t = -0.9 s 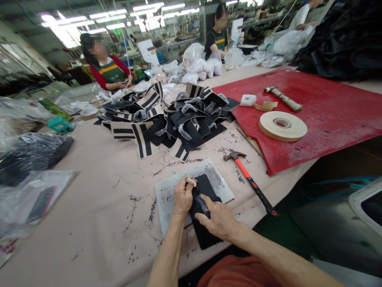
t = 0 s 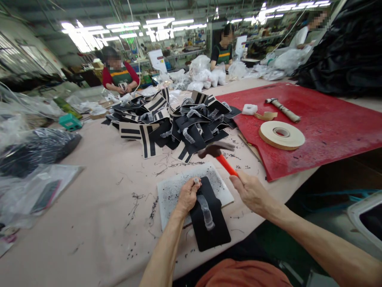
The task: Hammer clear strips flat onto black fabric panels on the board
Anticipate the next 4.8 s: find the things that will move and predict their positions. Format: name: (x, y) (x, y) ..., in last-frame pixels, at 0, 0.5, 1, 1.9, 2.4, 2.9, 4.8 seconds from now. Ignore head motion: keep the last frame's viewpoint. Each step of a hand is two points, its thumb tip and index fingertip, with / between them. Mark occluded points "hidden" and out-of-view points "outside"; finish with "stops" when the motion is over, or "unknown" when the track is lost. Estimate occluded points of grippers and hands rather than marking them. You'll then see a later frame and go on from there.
claw hammer with orange and black handle: (232, 172) (224, 186) (229, 181) (244, 179) stops
small white-wrapped punch tool: (196, 183) (197, 184) (197, 183) (190, 182) (180, 187) (171, 192) (192, 182)
black fabric panel with clear strip: (208, 214) (208, 214) (208, 214) (208, 217) (171, 170) hidden hidden
black fabric panel with clear strip: (193, 139) (193, 139) (193, 139) (193, 139) (193, 139) (189, 132) (205, 210)
left hand: (198, 184)/(201, 183) (199, 185)/(202, 184) (199, 185)/(202, 186) (197, 176)/(193, 178) (174, 188)/(173, 191) (176, 189)/(173, 188) (191, 180)/(194, 180)
right hand: (230, 179)/(233, 186) (224, 186)/(230, 190) (231, 186)/(235, 192) (200, 206)/(196, 204) (188, 164)/(183, 163) (184, 141)/(187, 133) (205, 215)/(203, 199)

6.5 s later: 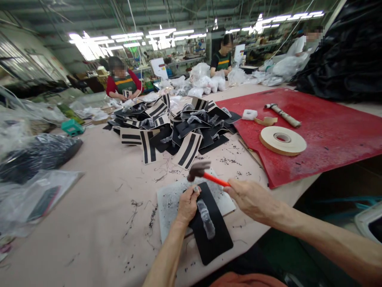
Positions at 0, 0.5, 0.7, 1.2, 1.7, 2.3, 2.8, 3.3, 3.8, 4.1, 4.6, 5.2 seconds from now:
claw hammer with orange and black handle: (226, 184) (236, 182) (240, 181) (245, 185) (245, 185) (245, 185) (245, 185) (245, 185) (245, 186) (240, 181) (236, 174) (230, 194)
small white-wrapped punch tool: (196, 190) (196, 188) (196, 190) (195, 189) (166, 191) (189, 187) (187, 190) (189, 190) (194, 192) stops
black fabric panel with clear strip: (208, 222) (208, 222) (208, 222) (208, 222) (203, 190) (207, 223) (204, 224) (205, 223) stops
left hand: (197, 190)/(201, 191) (197, 190)/(201, 191) (198, 191)/(200, 185) (199, 186)/(197, 189) (168, 186)/(166, 188) (189, 186)/(191, 185) (187, 188)/(188, 188) (189, 189)/(191, 189) (195, 193)/(198, 192) (195, 194)/(198, 193) stops
right hand: (223, 186)/(230, 193) (237, 185)/(241, 194) (239, 186)/(239, 181) (201, 214)/(196, 212) (210, 188)/(207, 184) (199, 220)/(201, 203) (197, 222)/(200, 203) (198, 221)/(198, 204) (247, 193)/(248, 190) (238, 182)/(240, 192) (230, 184)/(233, 191) (231, 198)/(236, 203)

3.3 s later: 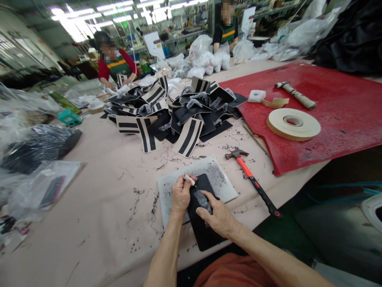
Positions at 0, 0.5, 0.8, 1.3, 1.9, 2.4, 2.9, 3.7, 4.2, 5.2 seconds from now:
claw hammer with orange and black handle: (248, 174) (248, 174) (244, 170) (241, 163) (233, 184) (251, 172) stops
small white-wrapped punch tool: (190, 179) (195, 181) (194, 182) (194, 181) (195, 182) (194, 182) (189, 184) (176, 188) (170, 190) (186, 178)
black fabric panel with clear strip and striped back: (189, 136) (189, 136) (189, 136) (189, 136) (189, 136) (189, 136) (189, 136) (189, 136) (187, 139) (208, 213)
left hand: (189, 179)/(192, 177) (196, 182)/(199, 180) (195, 183)/(199, 182) (195, 182)/(199, 184) (196, 183)/(200, 183) (196, 183)/(199, 181) (195, 179)/(192, 182) (171, 188)/(174, 192) (172, 189)/(171, 188) (187, 176)/(187, 176)
right hand: (199, 209)/(199, 192) (251, 182)/(252, 178) (242, 171)/(244, 181) (233, 174)/(236, 181) (233, 188)/(239, 193) (214, 192)/(208, 183) (201, 198)/(197, 196) (160, 176)/(157, 169) (188, 133)/(191, 135) (222, 206)/(212, 204)

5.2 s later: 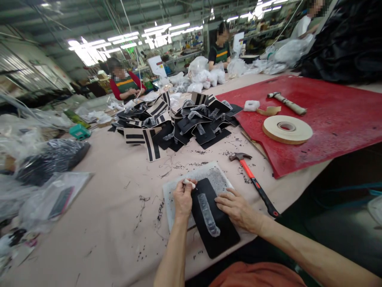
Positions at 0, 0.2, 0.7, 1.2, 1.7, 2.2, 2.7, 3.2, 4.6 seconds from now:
claw hammer with orange and black handle: (250, 175) (250, 175) (250, 175) (251, 176) (228, 183) (226, 175) (241, 173) (251, 178) (251, 178)
small white-wrapped punch tool: (190, 183) (191, 184) (193, 184) (196, 185) (197, 185) (198, 186) (198, 185) (197, 186) (193, 185)
left hand: (190, 181)/(191, 181) (191, 182)/(192, 181) (195, 184)/(196, 183) (198, 186)/(200, 184) (200, 186)/(202, 185) (201, 187)/(203, 187) (200, 188)/(203, 187) (201, 187)/(202, 187) (194, 183)/(195, 183)
right hand: (226, 209)/(216, 208) (225, 209)/(216, 208) (226, 210)/(217, 208) (251, 181)/(252, 179) (227, 184)/(231, 187) (224, 180)/(230, 183) (240, 176)/(244, 183) (208, 212)/(202, 211) (205, 215)/(202, 197)

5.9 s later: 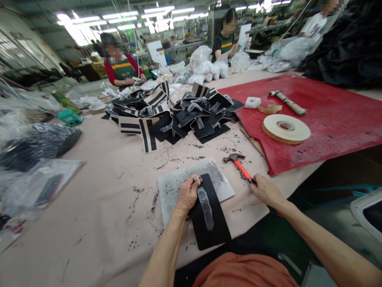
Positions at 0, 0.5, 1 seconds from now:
claw hammer with orange and black handle: (247, 175) (229, 185) (243, 161)
right hand: (251, 182)/(252, 183) (232, 188)/(237, 192) (237, 171)/(240, 176)

